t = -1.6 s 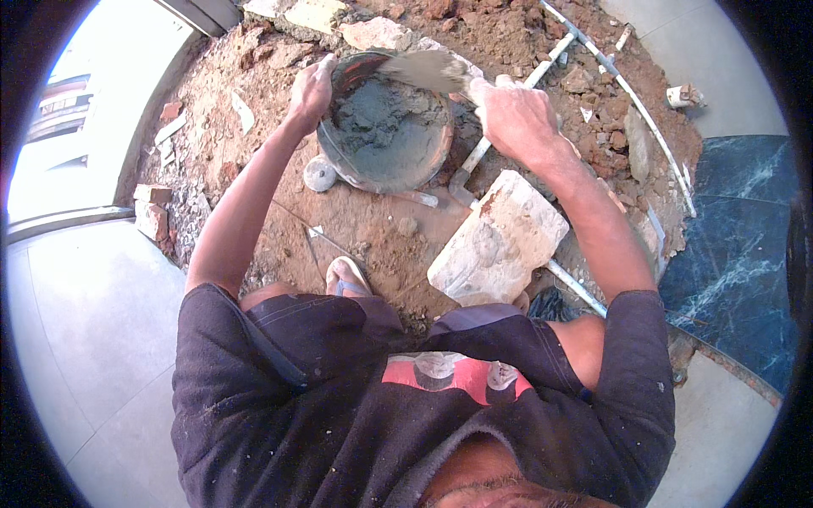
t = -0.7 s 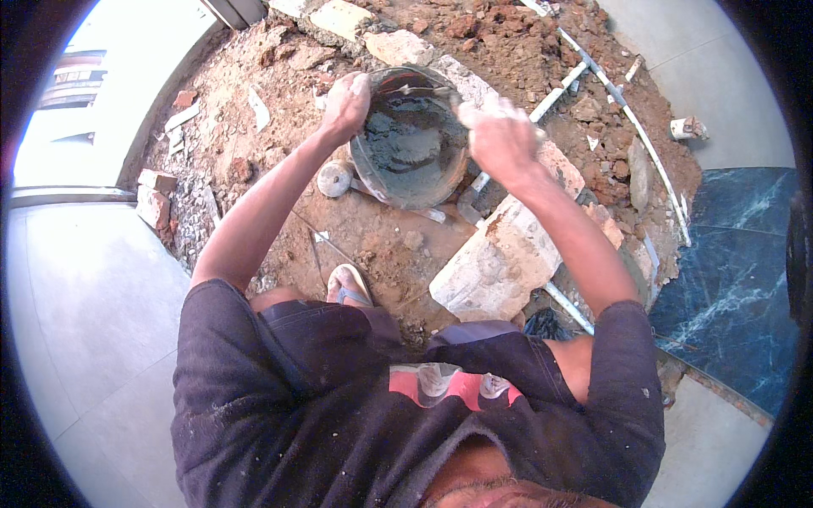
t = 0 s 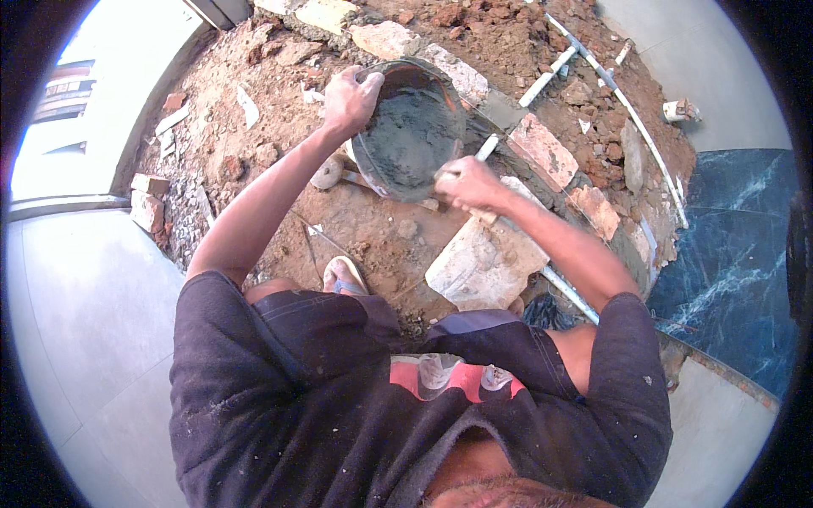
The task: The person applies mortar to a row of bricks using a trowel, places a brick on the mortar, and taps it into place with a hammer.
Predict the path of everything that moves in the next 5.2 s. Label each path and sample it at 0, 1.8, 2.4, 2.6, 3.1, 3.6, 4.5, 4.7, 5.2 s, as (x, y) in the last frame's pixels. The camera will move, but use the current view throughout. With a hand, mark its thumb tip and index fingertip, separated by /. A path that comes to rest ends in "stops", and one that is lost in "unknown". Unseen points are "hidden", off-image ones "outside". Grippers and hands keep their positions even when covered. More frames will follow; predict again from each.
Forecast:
black mortar bucket: (406, 130) (410, 131) (414, 131) (407, 130) (417, 132) (380, 122) (350, 117) stops
wooden-handled trowel: (419, 171) (480, 139) (454, 125) (459, 146) (429, 176) (572, 180) (594, 211) (594, 208) (582, 198)
left hand: (380, 77)/(370, 76) (374, 71)/(374, 85) (370, 71)/(371, 85) (365, 68)/(364, 86) (370, 71)/(367, 85) (318, 68)/(324, 82) (290, 73)/(298, 82) stops
right hand: (441, 190)/(444, 194) (508, 168)/(511, 161) (483, 169)/(485, 145) (505, 172)/(509, 161) (465, 188)/(466, 181) (598, 237)/(600, 224) (597, 236)/(584, 234) (595, 235)/(583, 231) (585, 228)/(569, 226)

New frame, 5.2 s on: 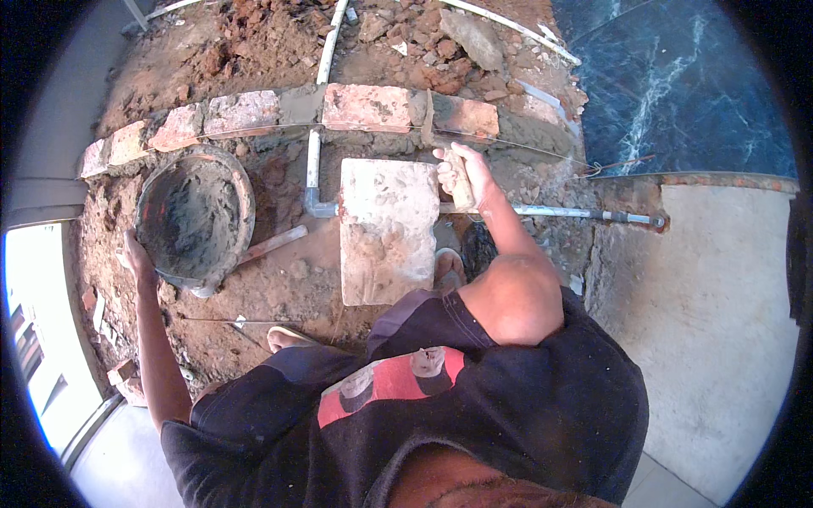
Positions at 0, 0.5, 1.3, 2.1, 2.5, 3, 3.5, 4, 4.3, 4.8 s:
wooden-handled trowel: (429, 121) (434, 112) (429, 117) (443, 120) (444, 118) (456, 96) (250, 159) (204, 197) (200, 205) (200, 205)
orange half brick: (122, 372) (122, 372) (122, 372) (122, 372) (122, 372) (122, 372) (122, 372) (122, 372) (124, 367) (114, 331)
left hand: (132, 228)/(143, 230) (133, 228)/(144, 229) (134, 227)/(146, 229) (133, 230)/(146, 228) (134, 228)/(146, 227) (135, 221)/(148, 218) (148, 219)/(160, 218) (130, 348)/(138, 378) (122, 355)/(126, 369) (118, 354)/(118, 345)
right hand: (454, 144)/(437, 155) (464, 140)/(444, 151) (458, 138)/(441, 150) (462, 149)/(469, 148) (474, 142)/(477, 152) (489, 144)/(491, 138) (311, 180)/(305, 152) (237, 188)/(227, 167) (214, 193)/(208, 175) (130, 232)/(127, 215)

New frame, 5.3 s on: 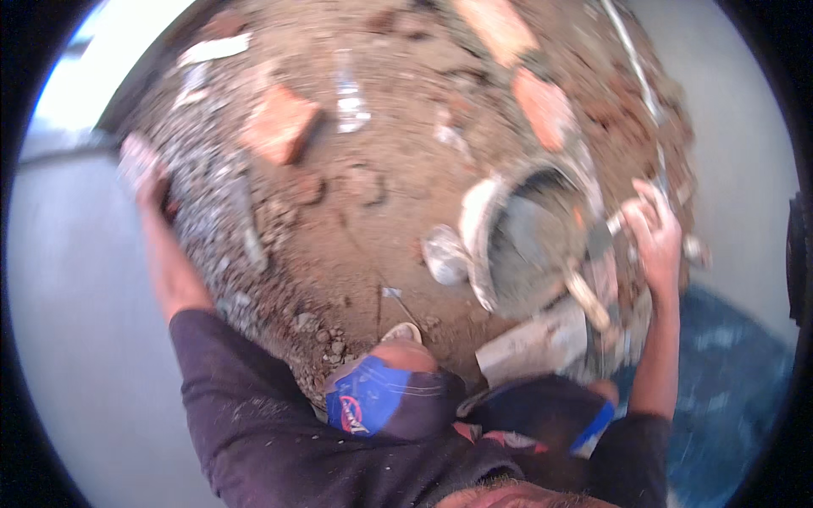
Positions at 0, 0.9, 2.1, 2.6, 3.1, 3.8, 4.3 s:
red brick with whitish face: (140, 163) (577, 84) (613, 354) (608, 353) (607, 350) (608, 352) (643, 361)
left hand: (157, 143)/(131, 137) (544, 113)/(506, 51) (604, 356)/(627, 339) (597, 355)/(623, 342) (595, 353)/(620, 337) (601, 353)/(622, 340) (654, 344)/(641, 353)
right hand: (632, 210)/(633, 186) (617, 382)/(620, 375) (612, 370)/(614, 365) (605, 368)/(609, 366) (605, 364)/(608, 363) (606, 364)/(608, 363) (636, 381)/(646, 377)

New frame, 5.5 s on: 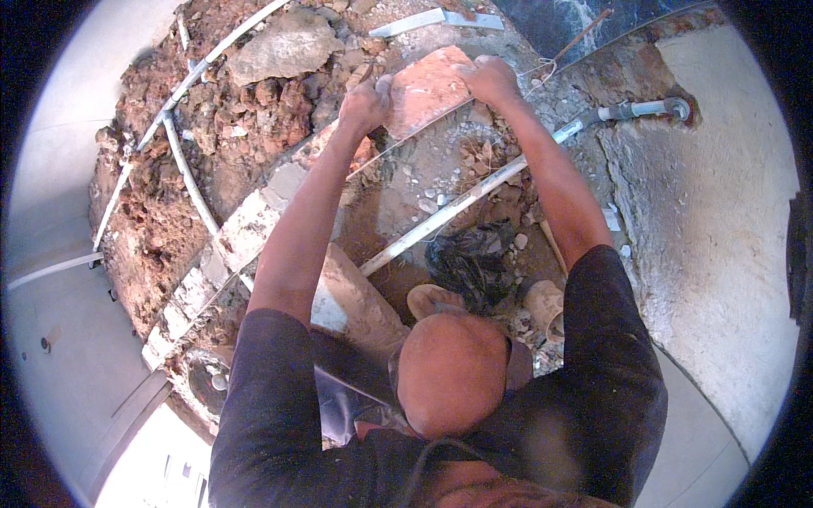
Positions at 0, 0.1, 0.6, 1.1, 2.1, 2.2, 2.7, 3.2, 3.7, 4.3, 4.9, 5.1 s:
wooden-handled hammer: (551, 241) (551, 241) (551, 241) (560, 248) (487, 107) (475, 104) (475, 91) (474, 93) (488, 98) (467, 102) (565, 226) (560, 231)
left hand: (391, 80)/(375, 88) (393, 83)/(372, 85) (409, 121)/(383, 79) (408, 119)/(394, 78) (409, 119)/(394, 79) (410, 120)/(395, 81) (409, 121)/(396, 81) (397, 123)/(383, 79) (397, 118)/(383, 77) (393, 114)/(381, 82) (164, 215)/(152, 208) (149, 316)/(141, 310)
right hand: (452, 71)/(475, 71) (451, 70)/(475, 70) (521, 112)/(534, 107) (556, 237)/(573, 222) (499, 135)/(508, 134) (489, 123)/(500, 124) (483, 109)/(496, 115) (483, 111)/(494, 106) (489, 110)/(501, 112) (468, 114)/(482, 119) (576, 235)/(586, 232) (571, 236)/(579, 229)

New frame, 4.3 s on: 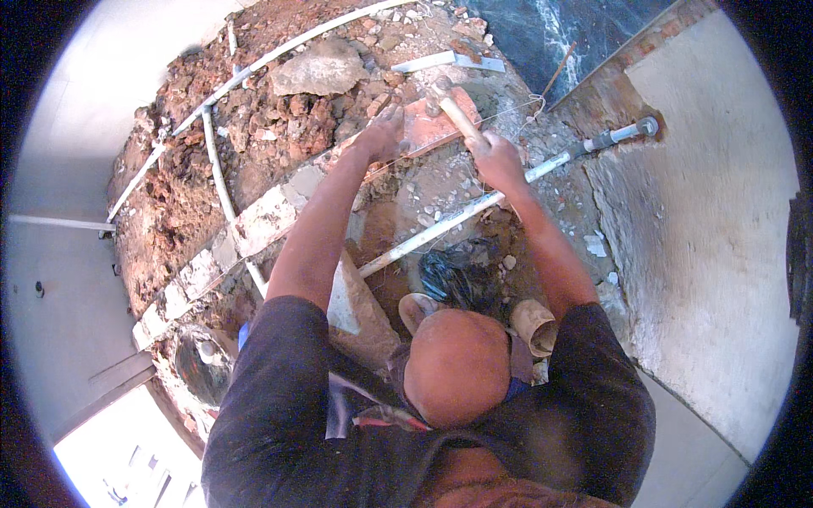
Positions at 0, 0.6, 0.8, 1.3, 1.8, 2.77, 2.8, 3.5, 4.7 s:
black mortar bucket: (203, 362) (203, 362) (203, 362) (203, 362) (200, 376) (199, 368) (199, 374) (190, 396) (205, 373)
wooden-handled trowel: (207, 351) (207, 351) (207, 351) (207, 351) (207, 351) (207, 351) (207, 351) (207, 351) (230, 366)
wooden-handled hammer: (462, 122) (552, 249) (549, 256) (533, 249) (452, 134) (472, 151) (466, 153) hidden hidden
left hand: (408, 139)/(400, 111) (196, 185)/(186, 179) (156, 276)/(149, 270) (169, 383)/(169, 383) (178, 374)/(183, 371) (185, 375)/(192, 370) (185, 379)/(192, 374) (175, 362)/(184, 353) (179, 361)/(190, 354)
right hand: (468, 141)/(481, 148) (565, 263)/(575, 261) (561, 267)/(569, 261) (550, 250)/(559, 242) (468, 110)/(477, 116) (492, 135)/(500, 139) (494, 142)/(503, 145) (315, 255)/(306, 235) (254, 354)/(242, 341)

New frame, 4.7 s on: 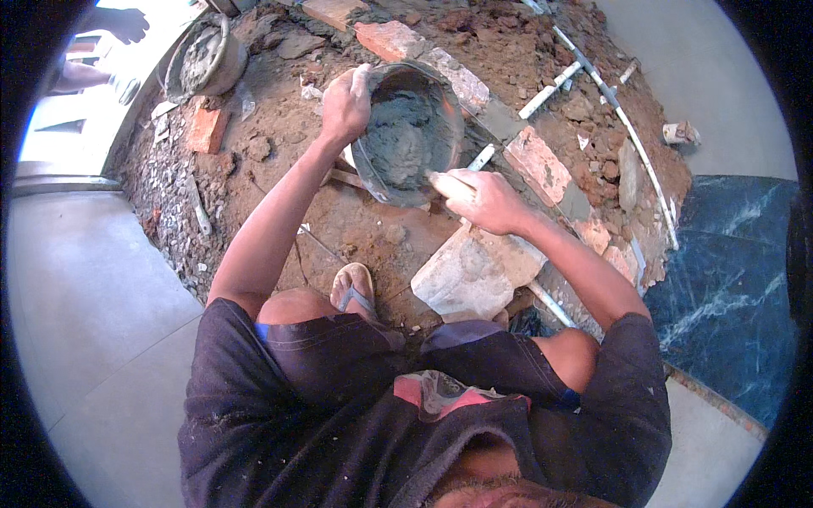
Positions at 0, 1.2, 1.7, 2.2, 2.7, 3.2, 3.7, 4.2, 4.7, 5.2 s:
black mortar bucket: (404, 133) (416, 140) (411, 136) (421, 138) (419, 135) (364, 121) (363, 118) (352, 117) stops
wooden-handled trowel: (409, 165) (418, 181) (443, 154) (426, 178) (529, 190) (637, 267) (627, 294) (627, 272) (621, 270) (620, 273)
left hand: (365, 69)/(366, 81) (391, 75)/(384, 92) (375, 70)/(374, 81) (382, 71)/(382, 83) (342, 63)/(341, 66) (282, 71)/(292, 82) (282, 71)/(287, 83) (271, 73)/(275, 85) (277, 73)/(284, 85) (279, 74)/(284, 88)
right hand: (454, 205)/(452, 179) (450, 216)/(444, 206) (491, 198)/(490, 176) (465, 200)/(468, 191) (547, 257)/(549, 232) (616, 316)/(630, 310) (596, 306)/(593, 310) (587, 293)/(596, 298) stops

